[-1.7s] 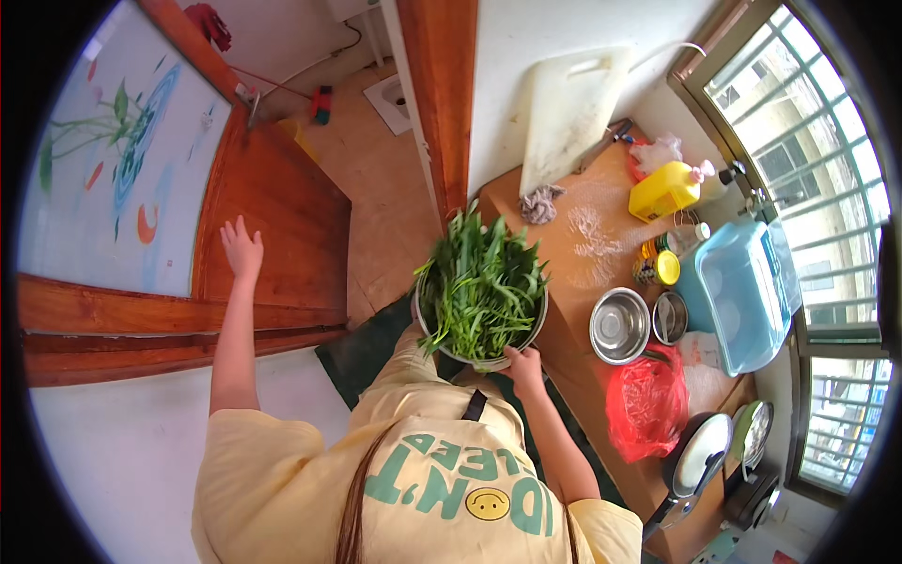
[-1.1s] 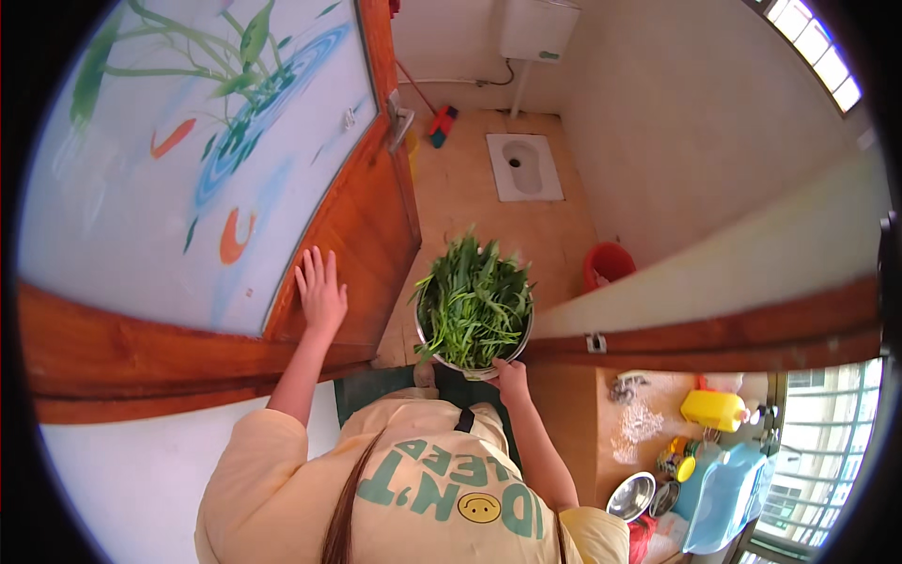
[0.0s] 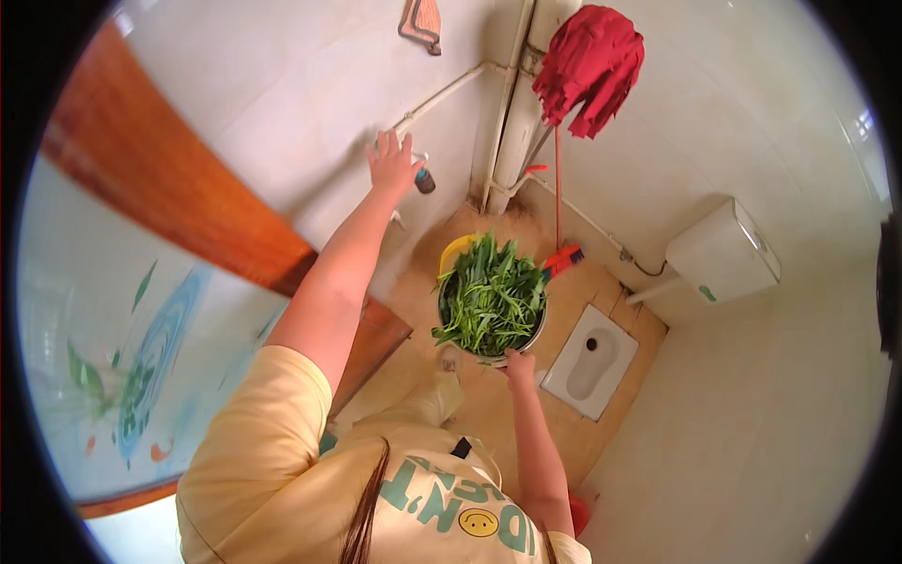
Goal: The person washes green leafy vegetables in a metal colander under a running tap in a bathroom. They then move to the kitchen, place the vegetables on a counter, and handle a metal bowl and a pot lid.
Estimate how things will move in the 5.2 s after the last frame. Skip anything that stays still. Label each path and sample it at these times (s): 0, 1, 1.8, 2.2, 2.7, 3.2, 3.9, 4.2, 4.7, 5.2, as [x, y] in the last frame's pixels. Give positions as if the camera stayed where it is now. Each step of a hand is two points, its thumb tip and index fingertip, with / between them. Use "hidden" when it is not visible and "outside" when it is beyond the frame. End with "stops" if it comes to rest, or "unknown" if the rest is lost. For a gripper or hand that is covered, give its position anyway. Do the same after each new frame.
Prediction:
metal colander: [492, 310] [470, 213] [472, 213] [464, 222] [455, 227] [459, 228] [475, 225] [472, 217] [463, 221] [453, 224]
bunch of leafy greens: [490, 298] [465, 201] [465, 205] [455, 207] [449, 217] [451, 220] [476, 222] [474, 208] [467, 214] [454, 215]
white tap lever: [417, 159] [432, 132] [428, 141] stops
left hand: [424, 157]/[411, 133] [430, 127]/[420, 128] [462, 251]/[451, 250] [452, 251]/[443, 248] [441, 254]/[435, 250] [443, 245]/[429, 247] [461, 240]/[442, 244] [461, 234]/[441, 238] [450, 241]/[435, 244] [434, 244]/[421, 242]
right hand: [507, 348]/[507, 351] [495, 233]/[494, 235] [509, 184]/[515, 190] [465, 217]/[468, 214] [464, 199]/[467, 201] [460, 210]/[447, 201] [462, 222]/[463, 212] [450, 226]/[445, 202] [439, 209]/[446, 208] [442, 237]/[430, 213]

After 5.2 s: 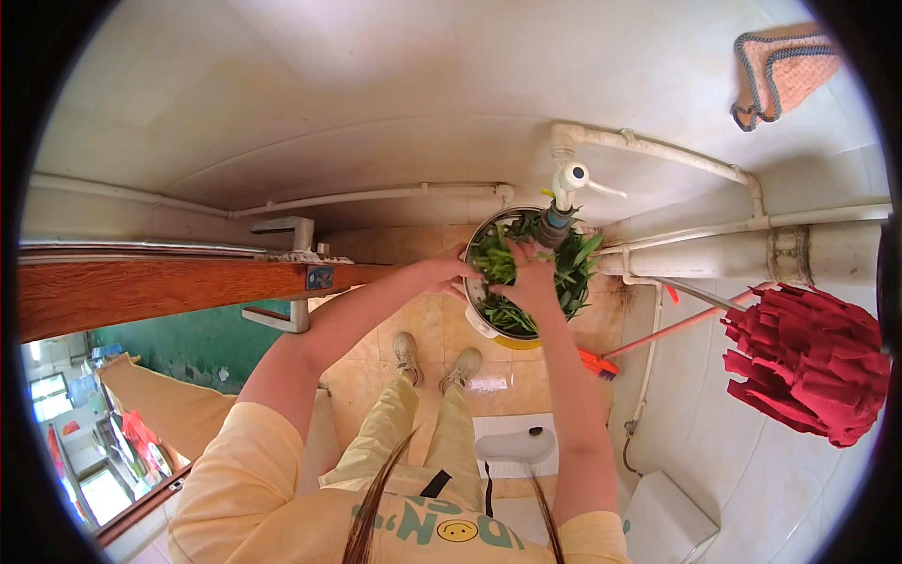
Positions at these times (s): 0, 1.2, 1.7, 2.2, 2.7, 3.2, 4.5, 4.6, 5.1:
metal colander: [524, 275] [540, 271] [538, 269] [549, 272] [547, 266] [524, 268] [580, 270] [570, 267] [540, 279]
bunch of leafy greens: [536, 271] [543, 248] [542, 252] [548, 265] [557, 248] [553, 273] [649, 313] [655, 322] [551, 287]
left hand: [480, 277]/[478, 249] [490, 277]/[489, 248] [489, 271]/[492, 242] [496, 271]/[501, 245] [495, 268]/[502, 240] [482, 281]/[484, 253] [569, 240]/[551, 245] [556, 241]/[542, 234] [505, 263]/[497, 243]
right hand: [495, 279]/[513, 242] [538, 263]/[558, 233] [512, 271]/[536, 222] [556, 251]/[562, 233] [517, 258]/[533, 206] [562, 253]/[568, 242] [699, 310]/[687, 290] [701, 319]/[692, 304] [597, 259]/[585, 252]

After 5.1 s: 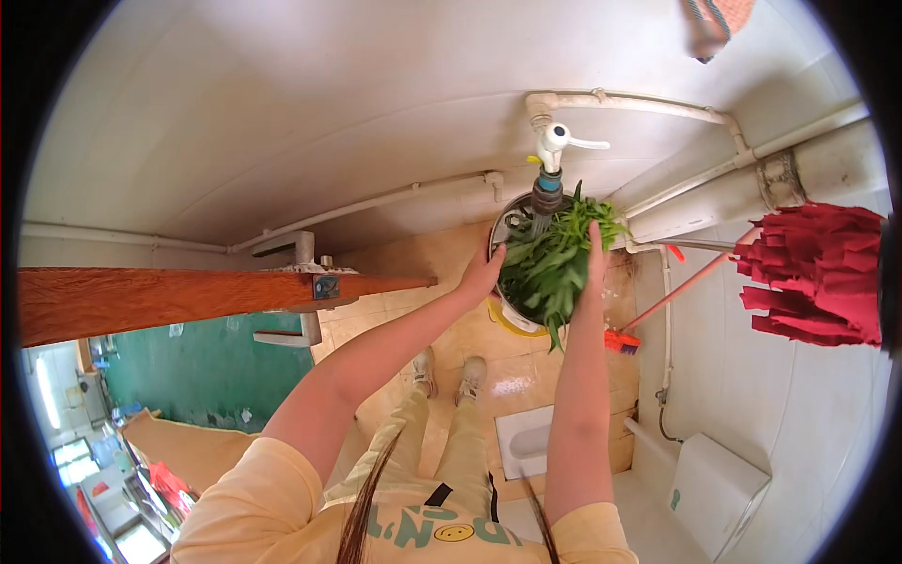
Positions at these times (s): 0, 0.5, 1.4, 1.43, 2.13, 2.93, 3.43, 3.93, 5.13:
metal colander: [541, 254] [543, 241] [537, 230] [538, 230] [530, 228] [532, 233] [549, 241] [540, 234] [555, 235]
bunch of leafy greens: [554, 259] [528, 244] [535, 238] [536, 238] [524, 230] [527, 235] [542, 246] [534, 240] [564, 235]
left hand: [504, 244]/[492, 229] [492, 239]/[501, 247] [486, 234]/[497, 238] [485, 234]/[495, 239] [484, 234]/[483, 232] [485, 243]/[489, 241] [504, 239]/[494, 224] [486, 242]/[487, 231] [510, 235]/[499, 219]
right hand: [593, 221]/[580, 219] [541, 242]/[558, 214] [586, 227]/[589, 211] [588, 225]/[589, 210] [562, 248]/[567, 233] [529, 276]/[531, 256] [559, 224]/[567, 206] [524, 277]/[533, 243] [513, 238]/[520, 236]

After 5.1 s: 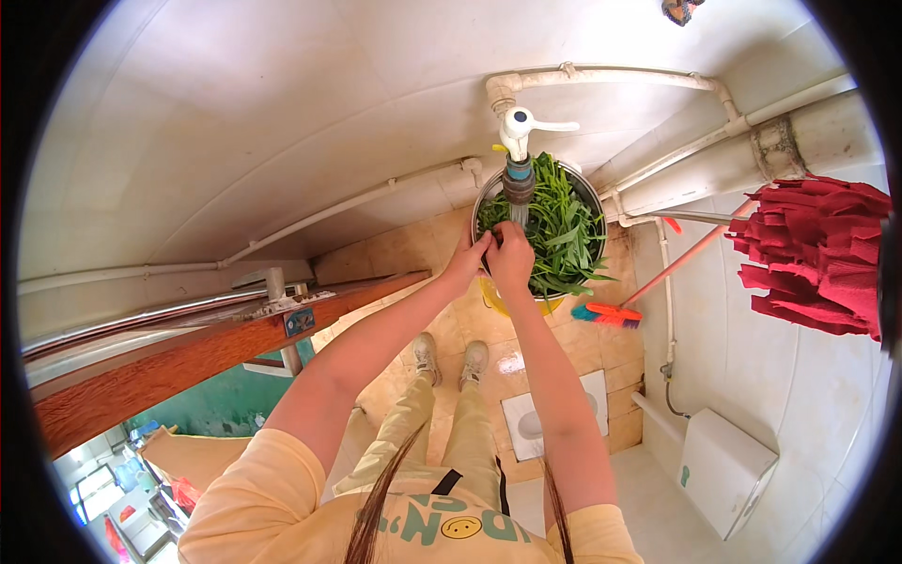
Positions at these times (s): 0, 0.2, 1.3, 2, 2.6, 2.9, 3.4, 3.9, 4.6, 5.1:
metal colander: [538, 228] [538, 228] [527, 230] [527, 248] [520, 234] [533, 232] [542, 246] [536, 233] [519, 231] [526, 224]
bunch of leafy greens: [547, 228] [550, 228] [529, 235] [535, 247] [519, 242] [528, 242] [533, 250] [527, 245] [531, 235] [522, 224]
left hand: [489, 232]/[478, 214] [489, 234]/[480, 217] [482, 247]/[476, 232] [474, 270]/[463, 233] [469, 259]/[460, 225] [479, 260]/[470, 225] [486, 263]/[479, 226] [481, 258]/[471, 221] [473, 253]/[464, 218] [478, 250]/[463, 210]
right hand: [493, 235]/[500, 233] [502, 227]/[508, 228] [584, 438]/[589, 439] [487, 275]/[486, 266] [494, 244]/[498, 225] [509, 208]/[522, 200] [539, 200]/[544, 196] [544, 194]/[561, 193] [555, 206]/[556, 193] [521, 247]/[550, 207]

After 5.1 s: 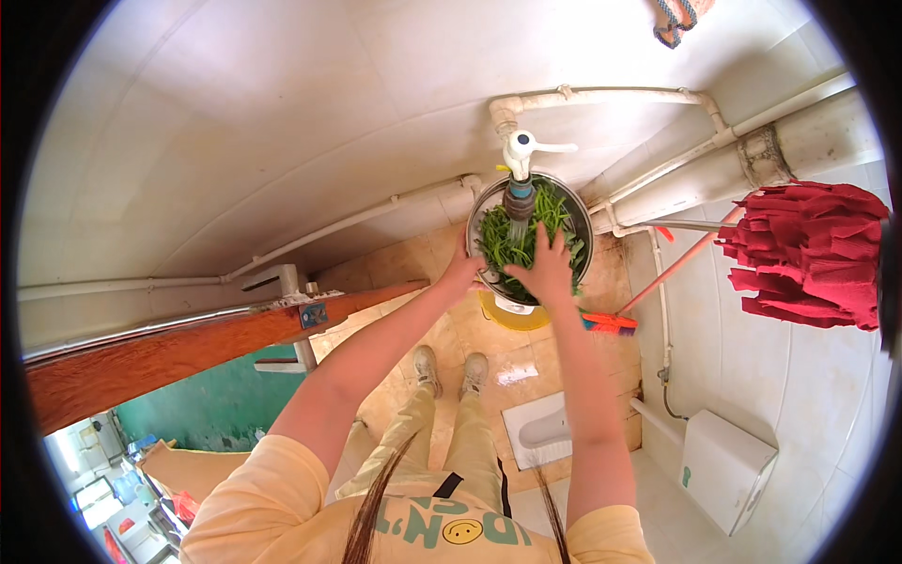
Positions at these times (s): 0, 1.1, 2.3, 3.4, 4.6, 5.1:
metal colander: [528, 240] [513, 239] [510, 301] [567, 441] [510, 507] [489, 508]
bunch of leafy greens: [524, 240] [501, 241] [507, 301] [567, 439] [511, 511] [489, 510]
yellow plastic bucket: [516, 316] [516, 316] [516, 316] [516, 316] [570, 356] [582, 401]
left hand: [483, 265]/[469, 227] [473, 274]/[476, 259] [464, 326]/[455, 294] [489, 288]/[479, 270] [503, 301]/[503, 293] [529, 327]/[530, 323]
right hand: [524, 262]/[550, 223] [517, 224]/[525, 218] [554, 325]/[549, 324] [542, 465]/[542, 454] [485, 507]/[489, 501] [467, 507]/[470, 501]

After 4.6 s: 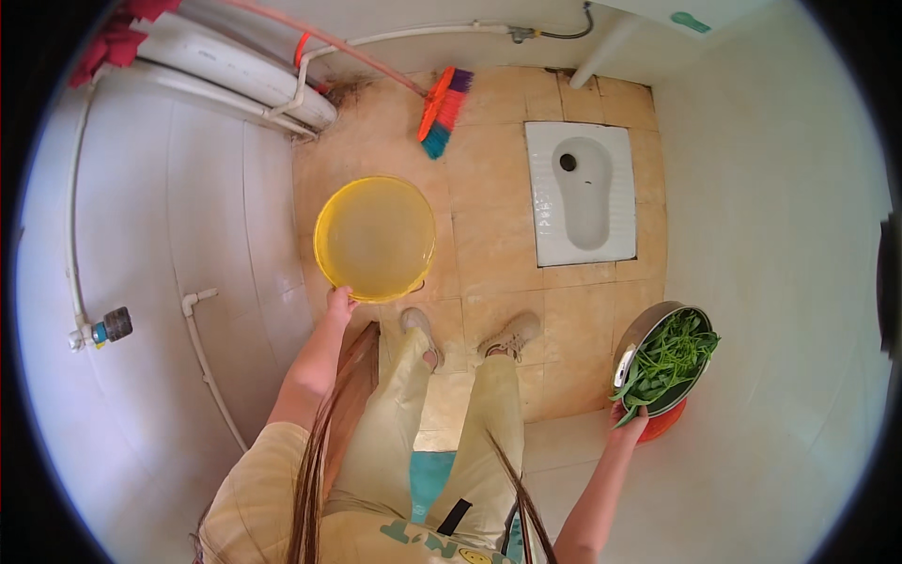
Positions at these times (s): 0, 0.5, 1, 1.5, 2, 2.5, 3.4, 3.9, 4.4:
metal colander: [662, 358] [656, 375] [638, 366] [626, 368] [619, 377] [614, 398] [620, 383] [636, 374] [647, 382]
bunch of leafy greens: [668, 360] [659, 377] [641, 367] [629, 369] [622, 379] [615, 397] [621, 383] [636, 374] [646, 380]
yellow plastic bucket: [375, 240] [434, 227] [441, 220] [467, 213] [508, 211] [539, 222] [615, 208] [647, 206] [673, 189]
left hand: [350, 287]/[347, 282] [381, 262]/[379, 258] [383, 243]/[380, 239] [412, 217]/[405, 216] [453, 201]/[441, 200] [499, 211]/[472, 197] [599, 189]/[580, 183] [625, 199]/[607, 189] [651, 199]/[641, 170]
right hand: [640, 398]/[635, 388] [636, 409]/[631, 400] [619, 401]/[613, 391] [606, 400]/[601, 390] [603, 408]/[599, 398] [604, 426]/[598, 417] [612, 412]/[608, 405] [631, 404]/[625, 395] [640, 412]/[634, 403]

